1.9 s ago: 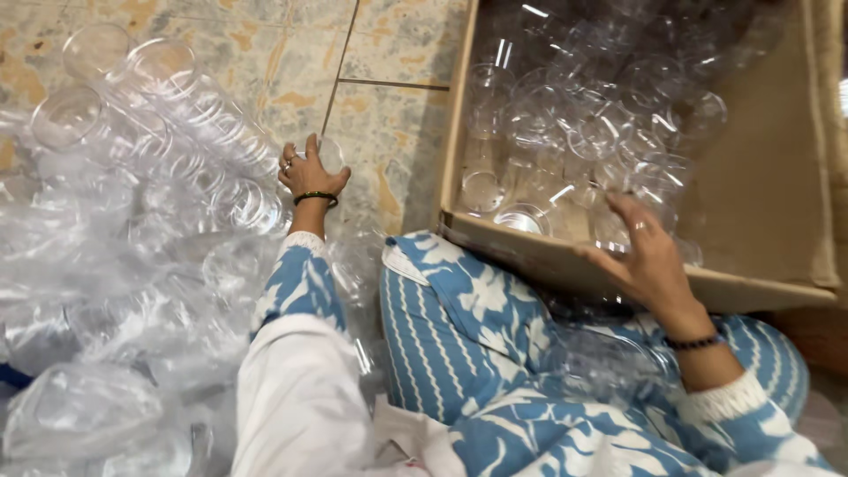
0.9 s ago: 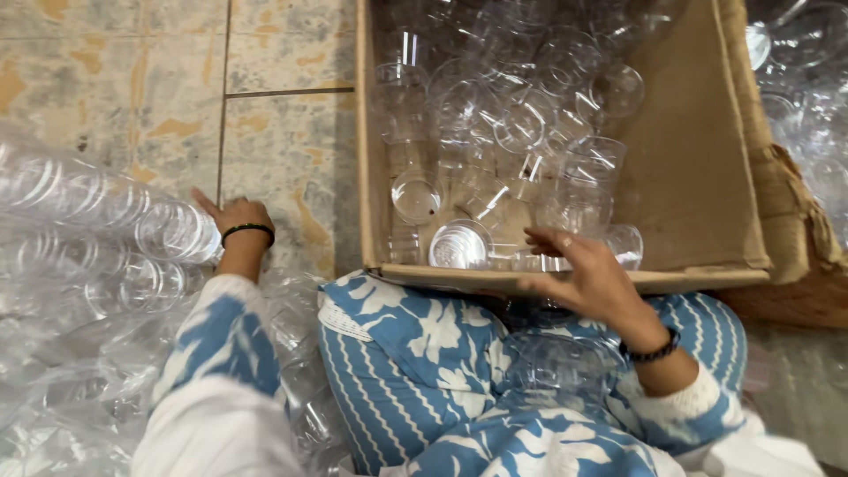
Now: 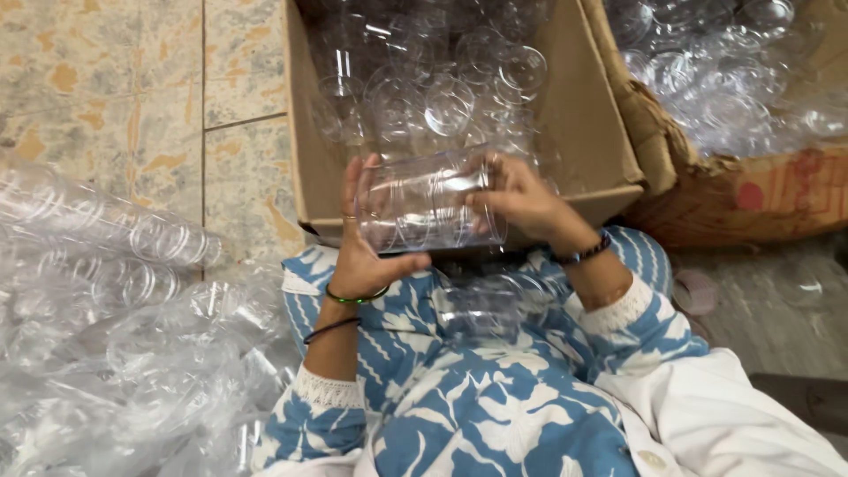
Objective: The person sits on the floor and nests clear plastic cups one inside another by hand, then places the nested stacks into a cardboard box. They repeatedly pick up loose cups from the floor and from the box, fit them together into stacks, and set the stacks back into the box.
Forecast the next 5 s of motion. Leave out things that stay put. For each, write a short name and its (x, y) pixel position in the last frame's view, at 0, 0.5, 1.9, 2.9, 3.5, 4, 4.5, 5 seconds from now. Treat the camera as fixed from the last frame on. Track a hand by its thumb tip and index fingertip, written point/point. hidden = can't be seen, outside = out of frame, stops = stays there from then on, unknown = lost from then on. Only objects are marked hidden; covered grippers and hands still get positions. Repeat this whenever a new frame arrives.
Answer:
stack of clear plastic cups: (444, 200) (497, 245) (543, 239) (485, 324) stops
clear plastic cup: (387, 207) (437, 270) (417, 333) (383, 269) (380, 275) (392, 275) (383, 278) (358, 277)
left hand: (416, 263)/(355, 168) (483, 305)/(417, 231) (450, 367)/(392, 292) (325, 262)/(378, 242) (328, 263)/(380, 253) (345, 260)/(397, 255) (335, 266)/(389, 260) (303, 267)/(365, 256)
right hand: (473, 194)/(465, 168) (541, 302)/(531, 274) (599, 225)/(575, 229) (523, 268)/(524, 261) (487, 269)/(480, 249) (469, 267)/(473, 258) (463, 263)/(466, 264) (559, 284)/(558, 252)

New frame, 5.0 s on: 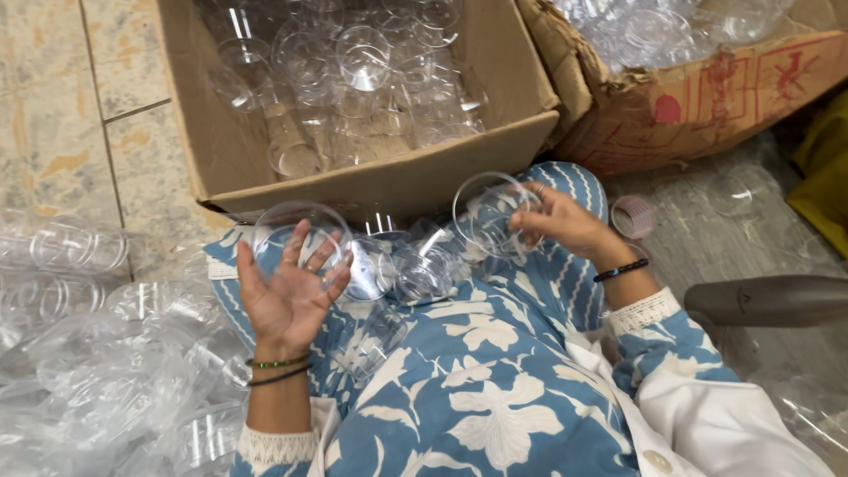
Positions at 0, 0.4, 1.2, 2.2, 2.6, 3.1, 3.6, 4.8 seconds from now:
clear plastic cup: (301, 248) (363, 235) (409, 235) (391, 211) (401, 206) (111, 199) (27, 299) hidden
clear round plastic lid: (497, 215) (487, 230) (444, 228) (393, 209) (402, 203) (109, 195) (25, 295) hidden
left hand: (236, 245)/(306, 226) (297, 216)/(355, 203) (361, 214)/(388, 190) (377, 225)/(359, 182) (421, 263)/(346, 189) (177, 196)/(88, 199) (78, 274)/outside (290, 249)/(343, 212)
right hand: (511, 223)/(509, 194) (483, 257)/(466, 230) (436, 281)/(440, 189) (431, 215)/(430, 158) (441, 205)/(429, 169) (412, 141)/(427, 94) (433, 137)/(441, 113) (500, 263)/(500, 199)

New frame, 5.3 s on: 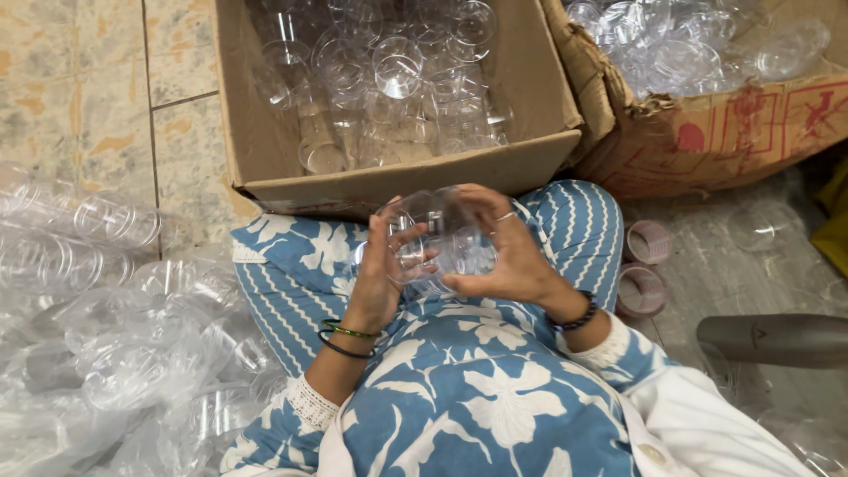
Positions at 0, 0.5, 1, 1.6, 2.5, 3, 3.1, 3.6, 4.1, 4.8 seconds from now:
clear plastic cup: (416, 241) (431, 244) (428, 246) (425, 245) (408, 230) (404, 253) (392, 245) (82, 201) (23, 249) hidden
clear round plastic lid: (460, 238) (460, 244) (459, 244) (451, 243) (413, 224) (405, 244) (392, 237) (79, 197) (21, 246) hidden
left hand: (370, 222)/(401, 201) (395, 232)/(408, 199) (389, 231)/(407, 199) (391, 233)/(404, 201) (430, 259)/(386, 184) (416, 250)/(385, 216) (404, 240)/(367, 213) (134, 188)/(41, 186) (102, 254)/(6, 221) (82, 249)/outside
right hand: (452, 282)/(462, 195) (455, 296)/(458, 212) (456, 299)/(464, 215) (449, 295)/(455, 213) (442, 276)/(436, 211) (418, 284)/(417, 218) (410, 276)/(401, 209) (370, 235)/(359, 170) (437, 218)/(440, 161) (431, 232)/(431, 206)

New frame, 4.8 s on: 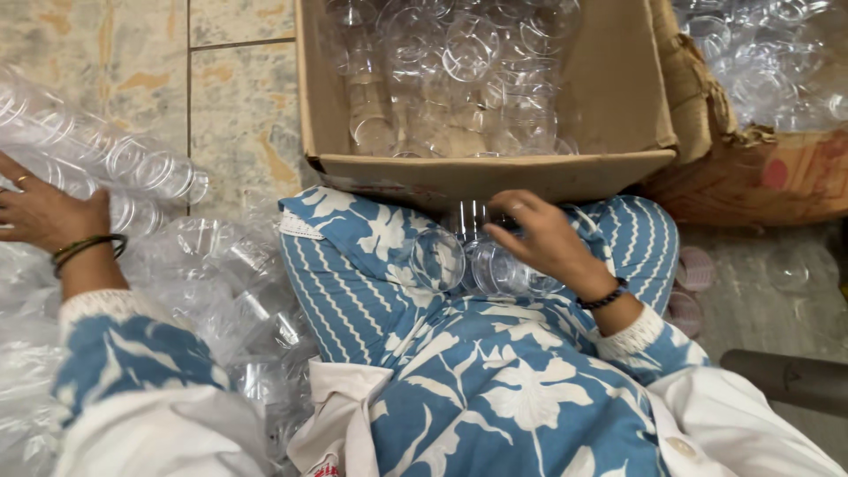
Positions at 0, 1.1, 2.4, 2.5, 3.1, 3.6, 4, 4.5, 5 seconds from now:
clear plastic cup: hidden (424, 237) (517, 254) (513, 256) (480, 247) (151, 136) (184, 177) stops
clear plastic cup: hidden hidden hidden hidden hidden hidden hidden (424, 249) (449, 267)
left hand: (107, 191)/outside (352, 224)/(399, 192) (465, 225)/(482, 197) (465, 227)/(477, 198) (478, 295)/(479, 226) (199, 135)/(139, 132) (159, 163)/(94, 141) (395, 228)/(364, 195) (407, 244)/(456, 220)
right hand: (490, 232)/(494, 205) (536, 280)/(553, 239) (515, 299)/(536, 204) (512, 302)/(534, 201) (477, 282)/(474, 189) (529, 145)/(548, 112) (535, 145)/(547, 130) (426, 291)/(414, 229) (487, 249)/(464, 234)

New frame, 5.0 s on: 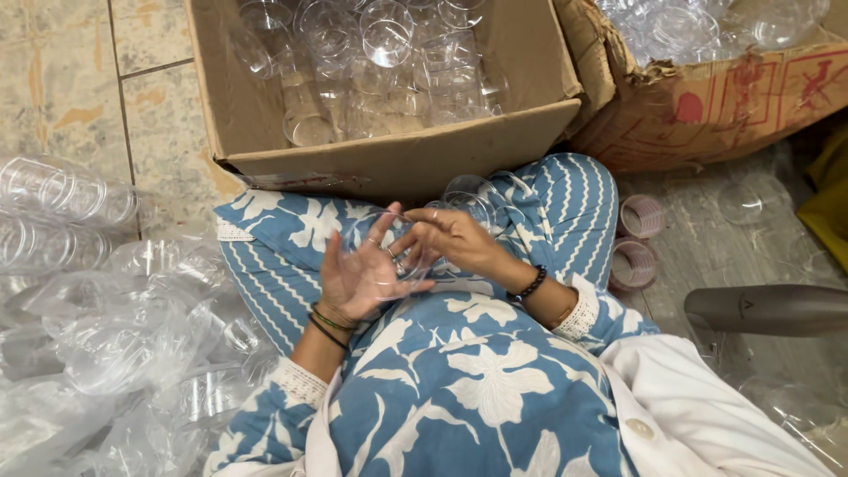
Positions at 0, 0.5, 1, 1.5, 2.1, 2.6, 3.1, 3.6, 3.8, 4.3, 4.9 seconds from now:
clear plastic cup: (388, 252) (329, 222) (415, 213) (381, 207) (445, 239) (582, 216) (695, 328) (675, 350) (673, 348) (652, 316) (648, 302)
left hand: (336, 234)/(388, 205) (273, 221)/(334, 188) (353, 190)/(412, 178) (303, 181)/(376, 159) (357, 195)/(433, 187) (475, 257)/(482, 194) (428, 233)/(426, 211) (435, 247)/(432, 227) (440, 251)/(437, 232) (414, 238)/(410, 221) (375, 215)/(364, 199)
right hand: (424, 229)/(404, 217) (439, 263)/(404, 214) (482, 248)/(492, 171) (467, 276)/(479, 190) (430, 292)/(438, 186) (543, 248)/(590, 181) (669, 343)/(711, 298) (650, 357)/(691, 320) (641, 342)/(692, 317) (626, 327)/(664, 292) (535, 242)/(545, 210)

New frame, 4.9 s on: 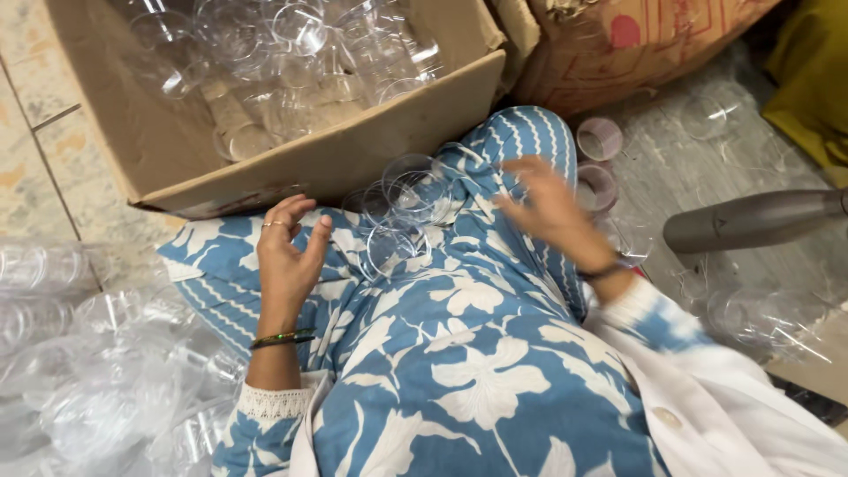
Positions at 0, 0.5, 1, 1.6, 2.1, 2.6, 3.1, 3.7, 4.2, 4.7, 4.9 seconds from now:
clear plastic cup: (394, 248) (344, 228) (296, 226) (345, 212) (361, 218) (355, 216) (342, 211) (372, 234) (384, 240) (390, 232) (392, 236)
clear round plastic lid: hidden hidden (418, 197) (381, 203) (387, 208) (380, 208) (357, 200) (384, 221) (398, 232) stops
left hand: (327, 218)/(312, 204) (367, 235)/(300, 183) (237, 231)/(288, 196) (296, 215)/(314, 176) (307, 220)/(323, 175) (319, 215)/(322, 172) (323, 221)/(311, 179) (394, 282)/(351, 200) (401, 295)/(363, 205) (420, 268)/(348, 195) (416, 275)/(351, 200)
right hand: (499, 207)/(502, 172) (408, 249)/(404, 230) (422, 206)/(424, 193) (384, 249)/(369, 147) (387, 265)/(364, 160) (376, 265)/(352, 159) (374, 255)/(345, 158) (407, 256)/(376, 187) (421, 281)/(392, 209) (398, 272)/(377, 206) (403, 272)/(382, 205)

